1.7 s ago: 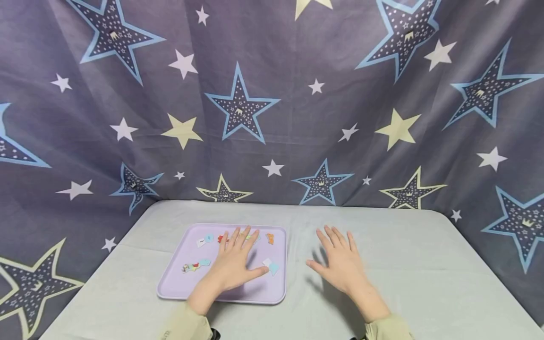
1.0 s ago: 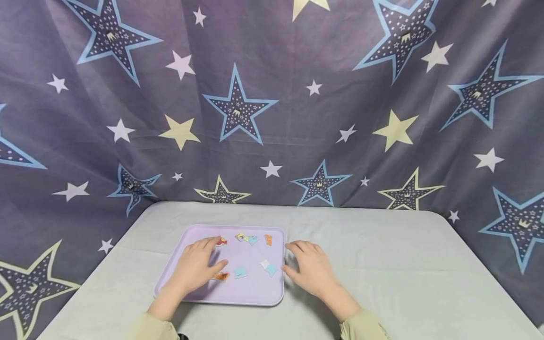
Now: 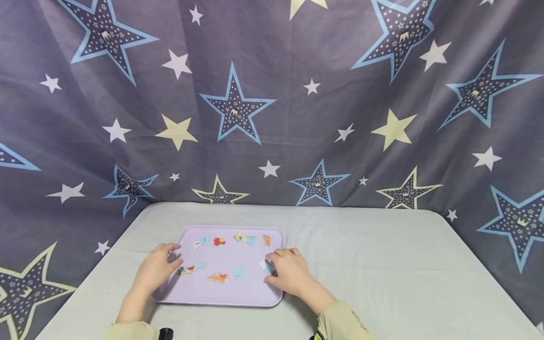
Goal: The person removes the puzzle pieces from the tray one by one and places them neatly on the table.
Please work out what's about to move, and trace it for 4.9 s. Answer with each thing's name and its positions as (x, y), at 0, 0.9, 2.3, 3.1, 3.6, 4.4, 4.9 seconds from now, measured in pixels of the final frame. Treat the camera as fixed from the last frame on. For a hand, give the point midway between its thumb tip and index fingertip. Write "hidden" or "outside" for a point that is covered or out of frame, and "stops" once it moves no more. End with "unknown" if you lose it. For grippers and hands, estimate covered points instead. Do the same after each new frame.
white and light blue puzzle piece: (267, 266) (266, 267) (272, 263) (295, 249) (307, 242) (313, 241) (313, 242)
left hand: (176, 253) (165, 257) stops
right hand: (261, 266) (263, 265) (269, 261) (290, 248) (302, 242) (308, 241) (309, 241)

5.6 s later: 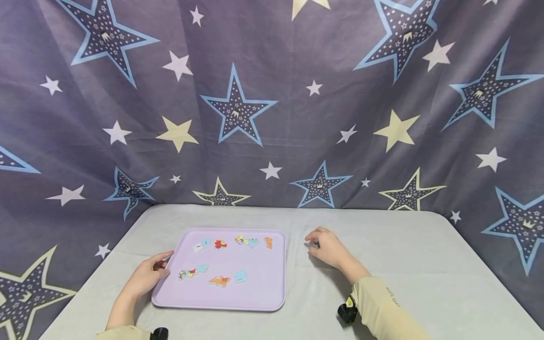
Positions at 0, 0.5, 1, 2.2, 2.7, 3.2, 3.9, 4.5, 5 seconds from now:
small light blue puzzle piece: (240, 277) (240, 277) (240, 277) (240, 276) (241, 277) (242, 276) (249, 271) (269, 263) (287, 258)
right hand: (303, 243) (281, 250) (258, 261) (233, 277) (234, 277) (235, 277) (241, 271) (261, 263) (278, 258)

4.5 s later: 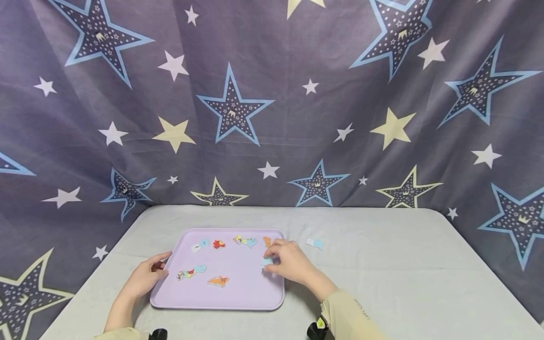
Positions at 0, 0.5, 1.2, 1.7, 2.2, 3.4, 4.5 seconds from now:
small light blue puzzle piece: (268, 263) (285, 257) (311, 251) (324, 247) (331, 245) hidden (330, 246)
right hand: (259, 263) (276, 257) (302, 249) (316, 247) (323, 245) (312, 243) (240, 266)

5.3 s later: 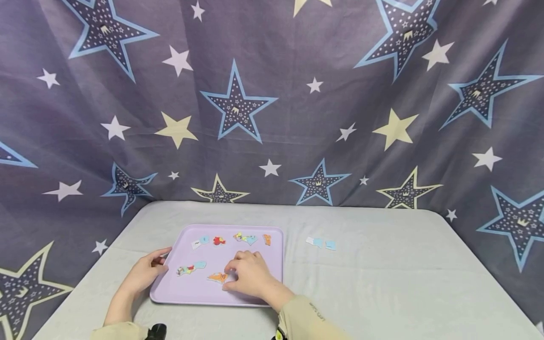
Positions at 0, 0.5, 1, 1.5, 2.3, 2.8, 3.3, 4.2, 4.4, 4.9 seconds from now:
orange puzzle piece: (218, 277) (218, 276) (220, 277) (225, 274) (246, 263) (263, 253) (284, 248) (318, 245) (327, 244) (344, 243)
right hand: (220, 278) (216, 279) (218, 279) (221, 273) (243, 261) (260, 252) (279, 247) (313, 243) (322, 242) (338, 242)

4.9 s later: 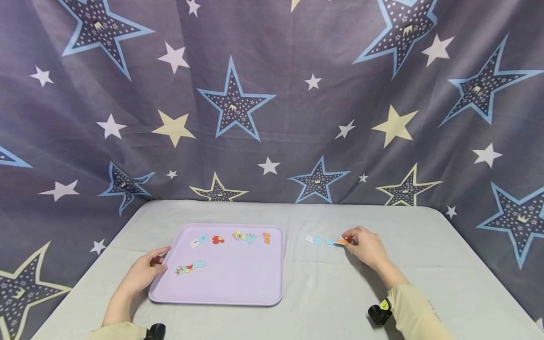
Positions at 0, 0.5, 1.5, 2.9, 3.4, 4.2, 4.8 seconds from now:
right hand: (337, 239) (340, 242) (329, 236) (244, 247) (219, 258) (196, 265) (195, 265)

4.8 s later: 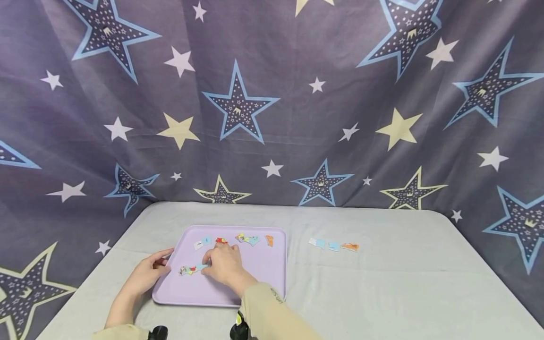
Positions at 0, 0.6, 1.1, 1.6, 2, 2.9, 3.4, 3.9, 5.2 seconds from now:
long multicolored cartoon puzzle piece with blue end: (194, 269) (199, 275) (210, 270) (220, 266) (228, 262) (268, 254) (288, 251) (307, 249) (345, 247)
right hand: (198, 267) (206, 267) (214, 263) (223, 261) (233, 259) (270, 251) (291, 249) (309, 247) (348, 245)

